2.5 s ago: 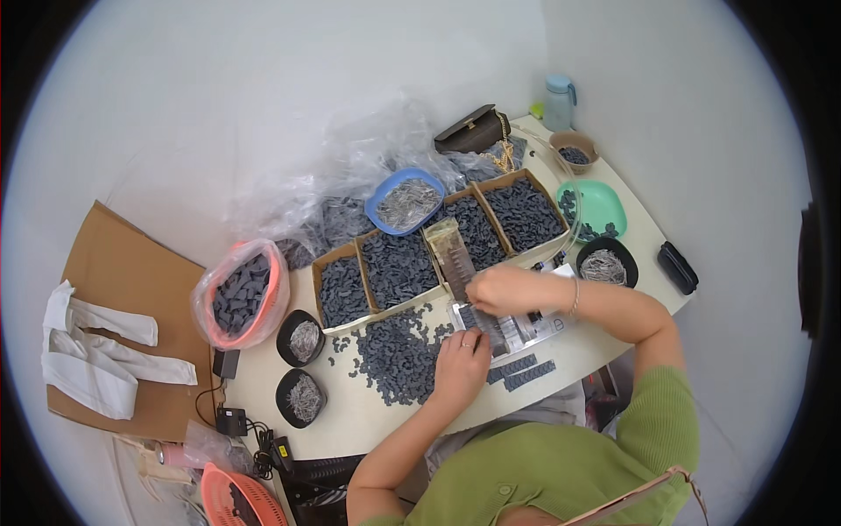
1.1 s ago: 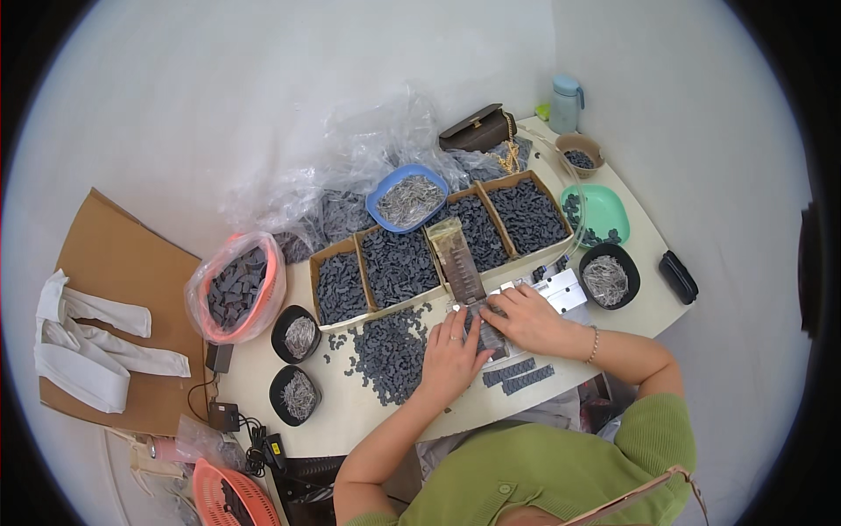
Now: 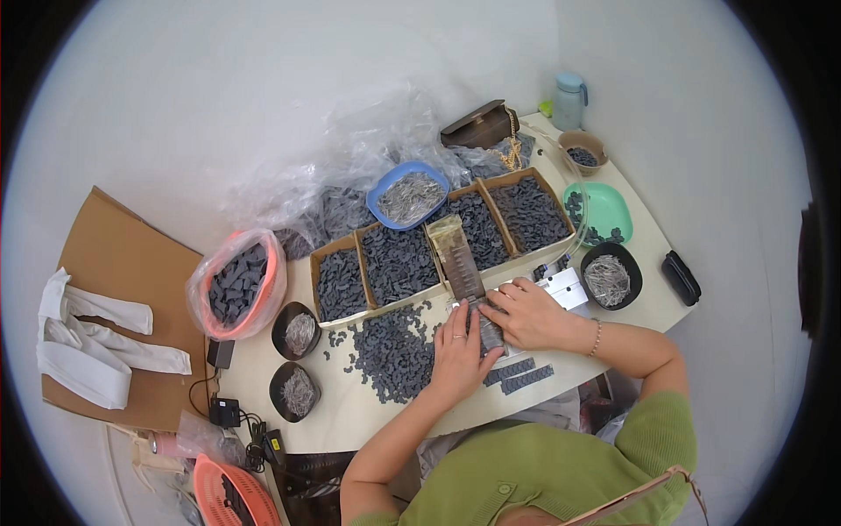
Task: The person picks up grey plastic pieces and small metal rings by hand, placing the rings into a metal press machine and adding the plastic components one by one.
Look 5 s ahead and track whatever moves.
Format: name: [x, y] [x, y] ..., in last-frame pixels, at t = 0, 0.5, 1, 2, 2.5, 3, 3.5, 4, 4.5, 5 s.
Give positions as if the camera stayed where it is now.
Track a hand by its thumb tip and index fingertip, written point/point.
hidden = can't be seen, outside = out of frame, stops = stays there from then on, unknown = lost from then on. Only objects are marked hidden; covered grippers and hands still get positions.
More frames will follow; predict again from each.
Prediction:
hinged press lid with brown pad: [455, 258] [455, 258] [455, 258] [478, 324] [481, 326] [458, 258] stops
assembled grey plastic link strip: [474, 327] hidden hidden hidden hidden [474, 325] [414, 291] hidden hidden hidden
left hand: [498, 351]/[475, 313] [503, 362]/[477, 321] [504, 371]/[484, 327] [445, 359]/[428, 333] [451, 370]/[442, 344] [477, 358]/[475, 343] [393, 287]/[389, 287] [332, 283]/[332, 279] [379, 283]/[379, 276] [479, 373]/[486, 355]
right hand: [504, 327]/[485, 305] [512, 333]/[494, 318] [514, 335]/[499, 323] [499, 361]/[487, 351] [503, 384]/[492, 372] [463, 248]/[453, 217] [525, 224]/[518, 218] [527, 214]/[525, 208] [503, 307]/[487, 299] [491, 347]/[482, 339]

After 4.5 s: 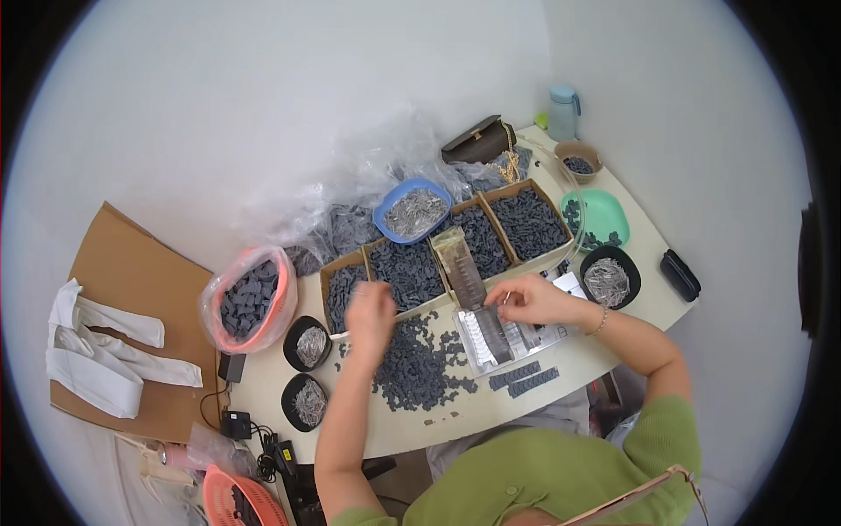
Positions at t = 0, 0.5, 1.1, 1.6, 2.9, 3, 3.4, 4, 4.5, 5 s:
left hand: [386, 296]/[386, 289] [486, 379]/[492, 361] [400, 299]/[403, 298] [477, 348]/[476, 342] [454, 362]/[455, 356] [464, 362]/[464, 357] [473, 356]/[478, 340] [430, 341]/[430, 338] [444, 336]/[444, 331] [473, 353]/[477, 332]
right hand: [506, 313]/[490, 307] [497, 353]/[487, 345] [501, 325]/[490, 319] [495, 252]/[490, 250] [448, 337]/[446, 333] [446, 334]/[443, 330] [484, 332]/[476, 327] [472, 348]/[466, 340] [485, 325]/[478, 321] [499, 342]/[495, 327]

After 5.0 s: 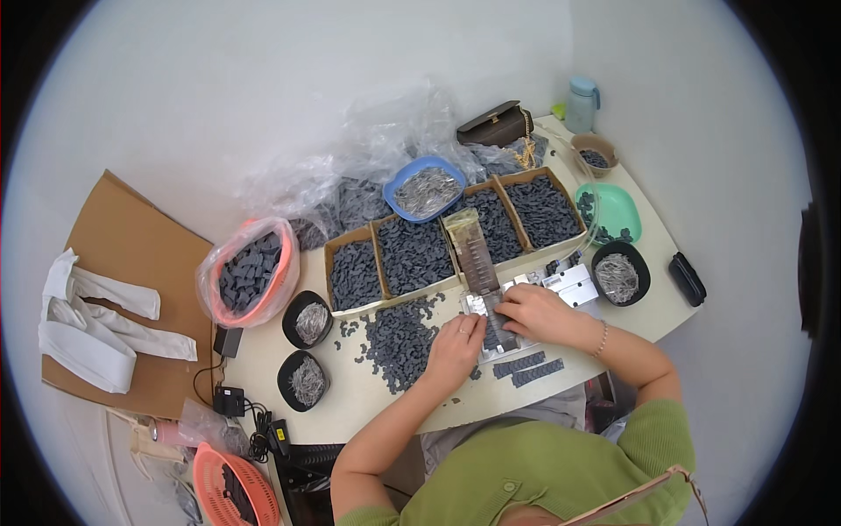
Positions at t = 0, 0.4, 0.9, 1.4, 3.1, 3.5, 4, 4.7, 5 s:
left hand: [479, 339]/[484, 318] [485, 338]/[487, 318] [460, 321]/[459, 309] [461, 314]/[465, 302] [302, 375]/[298, 374] [296, 372]/[292, 372] [476, 354]/[475, 351] [355, 312]/[346, 301] [316, 328]/[314, 326]
right hand: [506, 329]/[503, 314] [509, 326]/[505, 313] [499, 334]/[485, 318] [572, 227]/[570, 221] [616, 279]/[616, 270] [611, 277]/[612, 271] [517, 340]/[506, 332] [515, 360]/[513, 344] [505, 337]/[506, 323]

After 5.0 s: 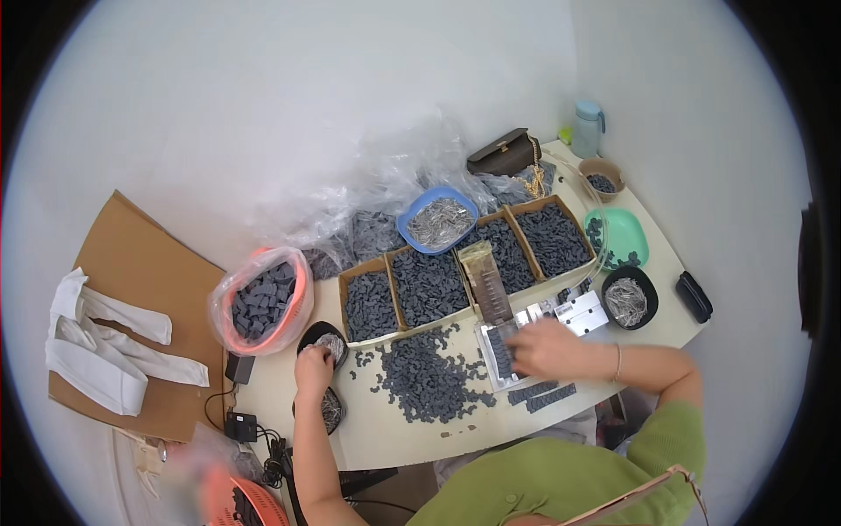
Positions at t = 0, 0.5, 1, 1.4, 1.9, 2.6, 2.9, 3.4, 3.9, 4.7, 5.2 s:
left hand: [329, 357]/[326, 355] [315, 351]/[311, 351] [503, 362]/[501, 357] [504, 361]/[503, 355] [471, 351]/[469, 347] [496, 371]/[483, 334] [511, 370]/[495, 332] [513, 380]/[490, 338] [521, 392]/[503, 346] [521, 393]/[505, 352] [516, 390]/[495, 348]
right hand: [517, 364]/[518, 350] [451, 236]/[448, 229] [450, 224]/[451, 221] [446, 217]/[451, 211] [489, 289]/[490, 286] [516, 335]/[510, 324] [522, 344]/[509, 328] [519, 363]/[511, 335] [527, 367]/[517, 344] [513, 345]/[509, 339] [462, 247]/[468, 243]

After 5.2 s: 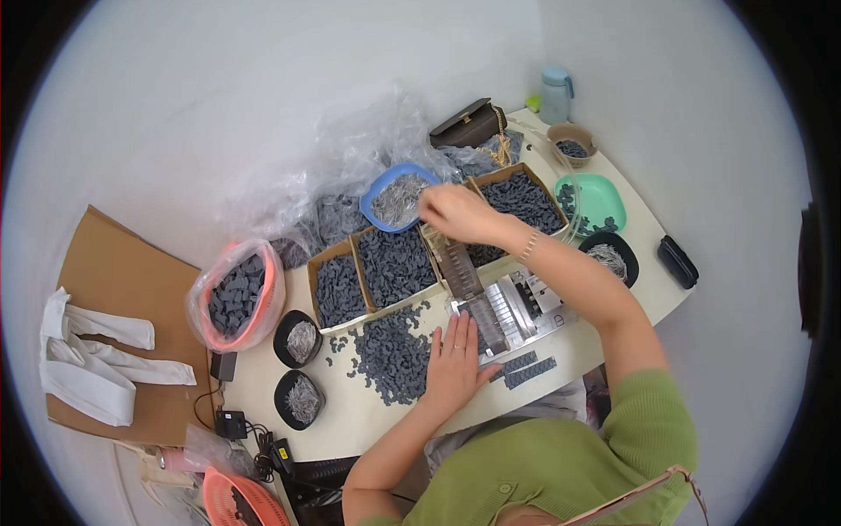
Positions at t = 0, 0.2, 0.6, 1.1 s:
hinged press lid with brown pad: [453, 260] [455, 259] [480, 318] [483, 324]
left hand: [496, 366]/[471, 323] [475, 355]/[450, 316] [467, 394]/[469, 384] [446, 362]/[444, 353]
right hand: [428, 221]/[434, 217] [437, 208]/[435, 197] [500, 355]/[488, 349] [506, 378]/[493, 367]

